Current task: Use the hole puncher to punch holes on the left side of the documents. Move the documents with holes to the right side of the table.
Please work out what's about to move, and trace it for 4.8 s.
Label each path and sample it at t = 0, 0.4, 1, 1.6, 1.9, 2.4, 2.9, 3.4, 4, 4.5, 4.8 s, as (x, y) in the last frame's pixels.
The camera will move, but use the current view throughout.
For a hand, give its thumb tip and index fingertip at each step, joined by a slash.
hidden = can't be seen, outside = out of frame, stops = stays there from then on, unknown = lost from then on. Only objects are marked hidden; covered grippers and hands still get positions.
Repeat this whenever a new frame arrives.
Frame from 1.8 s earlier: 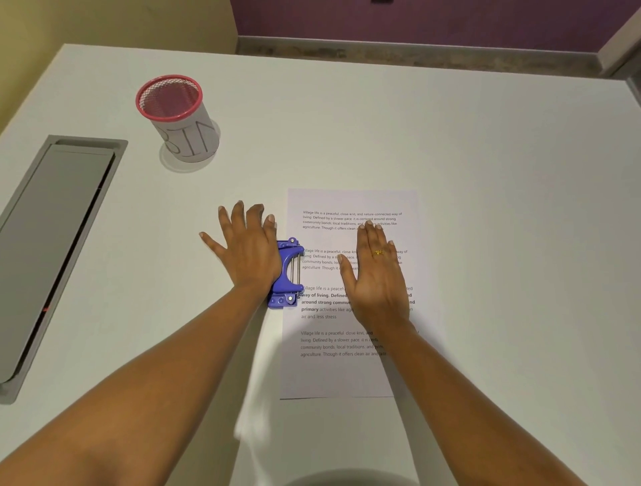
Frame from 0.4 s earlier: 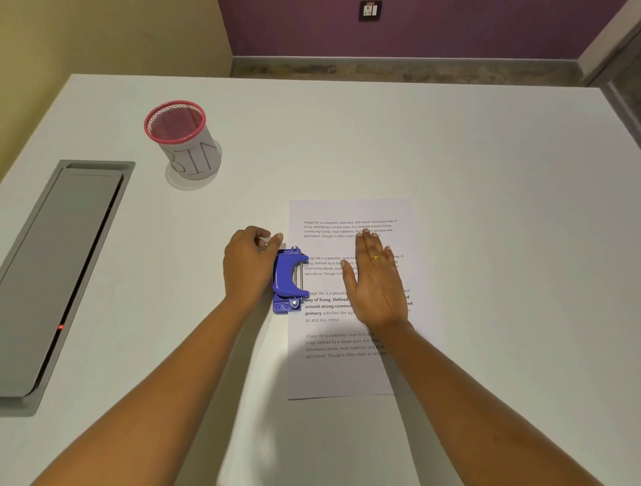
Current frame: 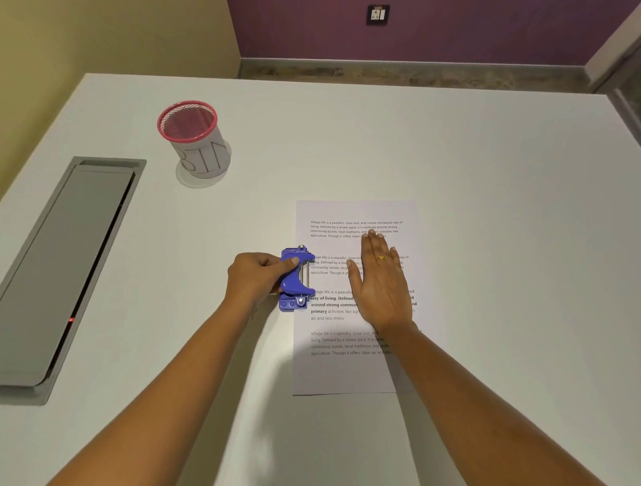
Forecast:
blue hole puncher: (295, 279) (289, 278) (220, 273) (209, 276) stops
printed paper documents: (358, 294) (358, 294) (358, 294) (358, 294) (358, 294) (369, 297) (371, 296) (378, 300) (386, 279) (408, 284) (391, 270)
left hand: (296, 259)/(288, 272) (289, 264)/(280, 271) (214, 258)/(208, 260) (191, 247)/(178, 243) (293, 277)/(275, 263) (329, 289)/(291, 278) (329, 285)/(316, 296) (326, 293)/(305, 287) (298, 294)/(301, 279) (300, 318)/(297, 295) (306, 345)/(301, 329)
right hand: (353, 259)/(366, 233) (353, 259)/(366, 233) (352, 260)/(367, 234) (353, 260)/(366, 234) (361, 258)/(378, 229) (417, 289)/(448, 268) (411, 290)/(434, 275) (430, 288)/(422, 283) (455, 272)/(452, 250) (477, 305)/(483, 294) (455, 337)/(449, 333)

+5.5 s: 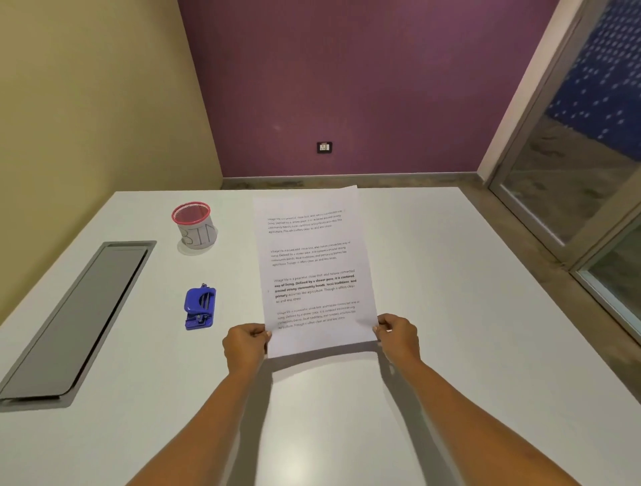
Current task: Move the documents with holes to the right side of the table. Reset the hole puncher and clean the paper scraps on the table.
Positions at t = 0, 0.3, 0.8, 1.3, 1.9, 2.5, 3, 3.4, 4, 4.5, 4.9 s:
printed paper documents: (314, 273) (340, 271) (400, 242) (436, 226) (441, 223) (443, 221) stops
left hand: (269, 334)/(267, 329) (296, 328)/(296, 321) (374, 280)/(375, 276) (422, 243)/(418, 239) (424, 238)/(419, 236) (428, 241)/(432, 239) (441, 279)/(425, 282) (373, 316)/(357, 318) (198, 364)/(186, 369) (172, 300)/(175, 309) (191, 300)/(190, 299)
right hand: (378, 328)/(372, 329) (408, 325)/(401, 324) (468, 284)/(461, 281) (499, 246)/(495, 242) (498, 242)/(494, 240) (497, 243)/(499, 240) (486, 286)/(490, 274) (441, 320)/(447, 306) (283, 358)/(297, 347) (256, 327)/(266, 309) (257, 325)/(264, 305)

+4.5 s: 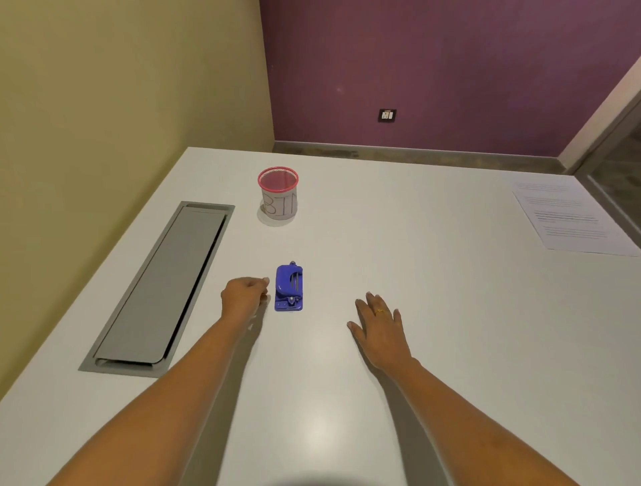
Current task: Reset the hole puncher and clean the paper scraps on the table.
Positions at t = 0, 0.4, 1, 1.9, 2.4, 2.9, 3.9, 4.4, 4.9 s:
blue hole puncher: (288, 287) (290, 284) (263, 289) (240, 290) stops
left hand: (265, 277)/(267, 287) (282, 279)/(278, 276) (256, 284)/(251, 280) (290, 314)/(277, 292) (286, 315)/(277, 295) (287, 315)/(276, 293) (289, 311)/(277, 294) (297, 275)/(285, 258) (297, 275)/(285, 259)
right hand: (352, 319)/(359, 298) (352, 316)/(358, 293) (352, 317)/(358, 294) (300, 309)/(303, 302) (304, 303)/(304, 309) (314, 286)/(311, 283) (318, 268)/(316, 267) (295, 190)/(292, 191) (285, 160)/(281, 156)

